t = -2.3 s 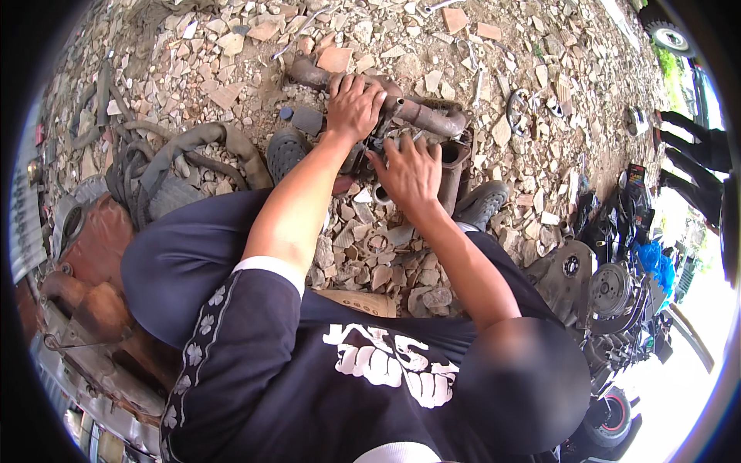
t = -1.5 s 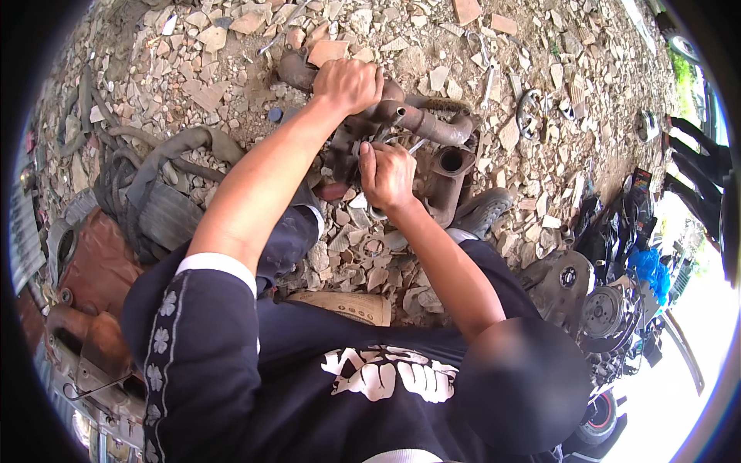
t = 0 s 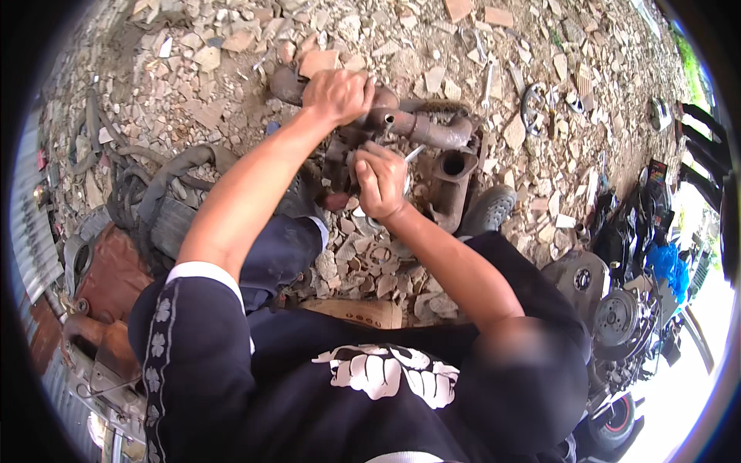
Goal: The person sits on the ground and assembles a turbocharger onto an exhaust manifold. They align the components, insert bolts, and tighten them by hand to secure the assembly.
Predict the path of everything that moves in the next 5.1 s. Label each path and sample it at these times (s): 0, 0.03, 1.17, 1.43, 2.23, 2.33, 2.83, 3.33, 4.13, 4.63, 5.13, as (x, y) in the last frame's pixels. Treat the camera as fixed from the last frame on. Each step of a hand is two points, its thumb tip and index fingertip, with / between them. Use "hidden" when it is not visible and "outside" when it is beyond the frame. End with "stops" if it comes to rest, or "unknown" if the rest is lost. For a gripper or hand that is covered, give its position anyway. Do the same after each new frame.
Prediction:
long silver combination wrench: (411, 155) (410, 154) (405, 159) (410, 160) (413, 158) (413, 159) (407, 158) (406, 159) (405, 159) (428, 167) (423, 166)
right hand: (355, 163)/(359, 172) (353, 165)/(357, 173) (341, 154)/(344, 163) (346, 159)/(347, 166) (383, 151)/(371, 172) (379, 149)/(367, 169) (354, 149)/(353, 165) (348, 142)/(347, 160) (340, 150)/(340, 162) (420, 183)/(399, 201) (437, 177)/(416, 198)

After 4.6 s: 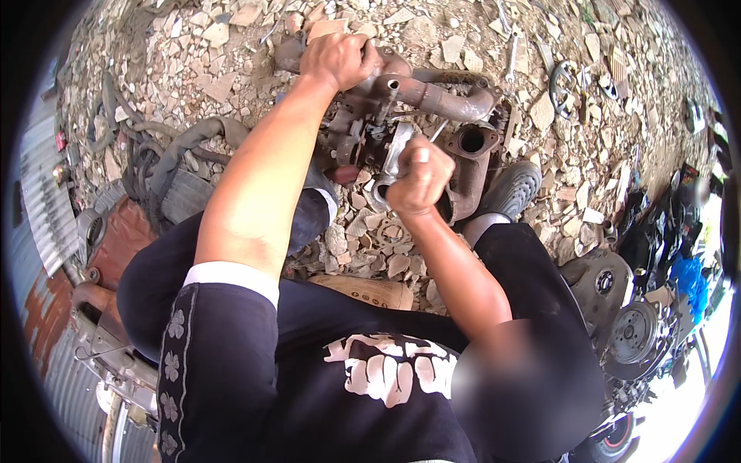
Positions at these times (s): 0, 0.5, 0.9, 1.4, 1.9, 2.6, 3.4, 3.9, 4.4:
long silver combination wrench: (438, 132) (431, 131) (426, 130) (420, 129) (419, 125) (419, 119) (415, 122) (416, 129) (409, 140)
slim dark steel wrench: (403, 113) (406, 122) (405, 122) (403, 118) (404, 116) (410, 111) (410, 112) (412, 120) (414, 128)
left hand: (370, 43)/(360, 46) (374, 41)/(362, 45) (376, 41)/(366, 43) (377, 41)/(367, 44) (377, 42)/(366, 46) (382, 43)/(368, 47) (385, 46)/(372, 52) (379, 44)/(367, 51) (386, 37)/(374, 54)
right hand: (425, 148)/(405, 169) (451, 144)/(428, 168) (453, 150)/(431, 167) (437, 149)/(424, 165) (393, 128)/(388, 153) (378, 108)/(374, 131) (366, 121)/(364, 142) (334, 121)/(337, 138) (317, 130)/(327, 123)

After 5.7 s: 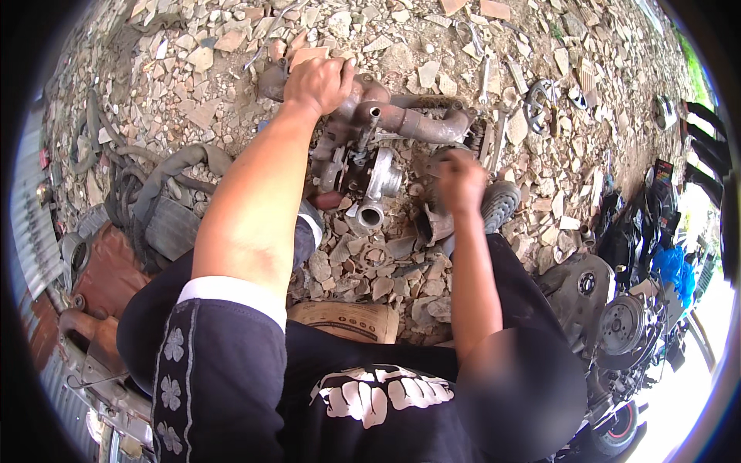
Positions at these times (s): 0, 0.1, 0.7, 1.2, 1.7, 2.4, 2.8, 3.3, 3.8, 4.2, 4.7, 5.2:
slim dark steel wrench: (410, 141) (403, 142) (399, 143) (411, 155) (396, 146) (387, 161) (410, 144) (404, 143) (399, 138) (395, 148) (402, 164) (403, 148)
right hand: (451, 161)/(444, 153) (419, 160)/(412, 148) (417, 158)/(418, 148) (423, 155)/(416, 161) (411, 139)/(407, 139) (398, 174)/(400, 175) (430, 151)/(433, 154) (418, 145)/(417, 140) (407, 125)/(409, 115) (408, 148)/(417, 153) (418, 177)/(420, 181) (420, 151)/(422, 145)

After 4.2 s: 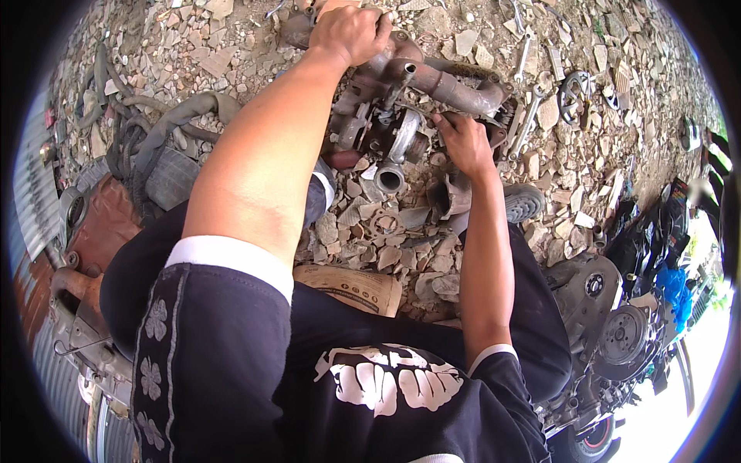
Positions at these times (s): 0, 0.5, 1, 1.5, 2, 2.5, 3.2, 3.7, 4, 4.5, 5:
slim dark steel wrench: (423, 112) (431, 129) (431, 114) (408, 116) (436, 116) (427, 110) (412, 115) (434, 119) (434, 112) (434, 109) (430, 114)
right hand: (437, 114)/(444, 121) (446, 145)/(447, 150) (448, 119)/(450, 113) (420, 131)/(424, 136) (456, 126)/(455, 118) (439, 113)/(443, 108) (427, 137)/(428, 122) (456, 126)/(459, 121) (452, 120)/(447, 120) (456, 105)/(462, 108) (446, 114)/(452, 119)

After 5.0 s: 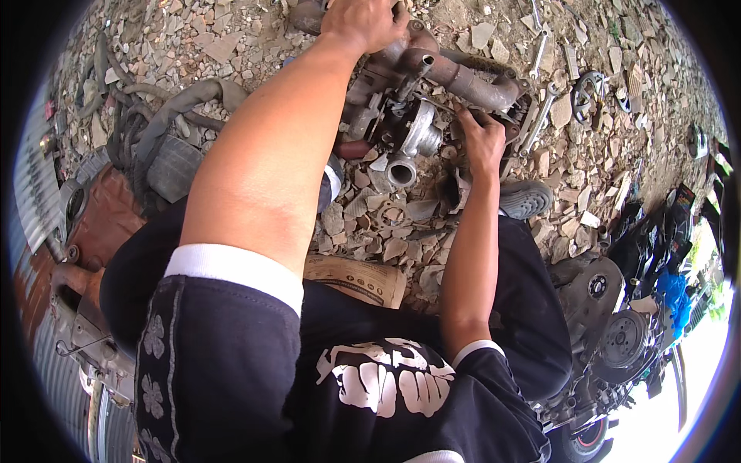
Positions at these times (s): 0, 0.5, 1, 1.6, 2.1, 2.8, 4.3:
slim dark steel wrench: (442, 106) (439, 102) (435, 105) (425, 116) (451, 103) (426, 98) (433, 96)
left hand: (406, 6)/(385, 7) (404, 4)/(384, 5) (404, 4)/(385, 6) (405, 6)/(387, 7) (372, 55)/(352, 45) (363, 78)/(356, 67) (369, 84)/(361, 66)
right hand: (459, 108)/(464, 113) (454, 97)/(458, 98) (453, 106)/(456, 119) (435, 130)/(444, 140) (462, 111)/(469, 112) (441, 102)/(448, 103) (442, 102)/(447, 95)

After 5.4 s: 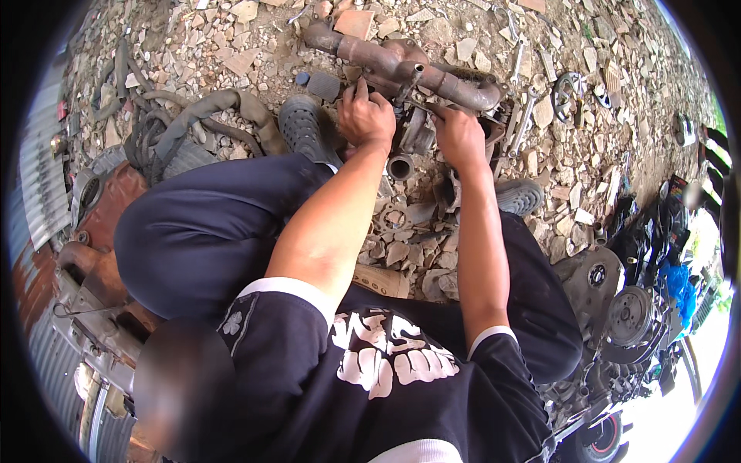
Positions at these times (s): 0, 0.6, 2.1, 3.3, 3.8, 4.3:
slim dark steel wrench: (423, 106) (437, 113) (437, 108) hidden hidden hidden
right hand: (437, 117)/(431, 112) (452, 125)/(445, 110) (444, 117)/(439, 106) (411, 104)/(411, 99) (412, 104)/(422, 100) (412, 106)/(415, 108)

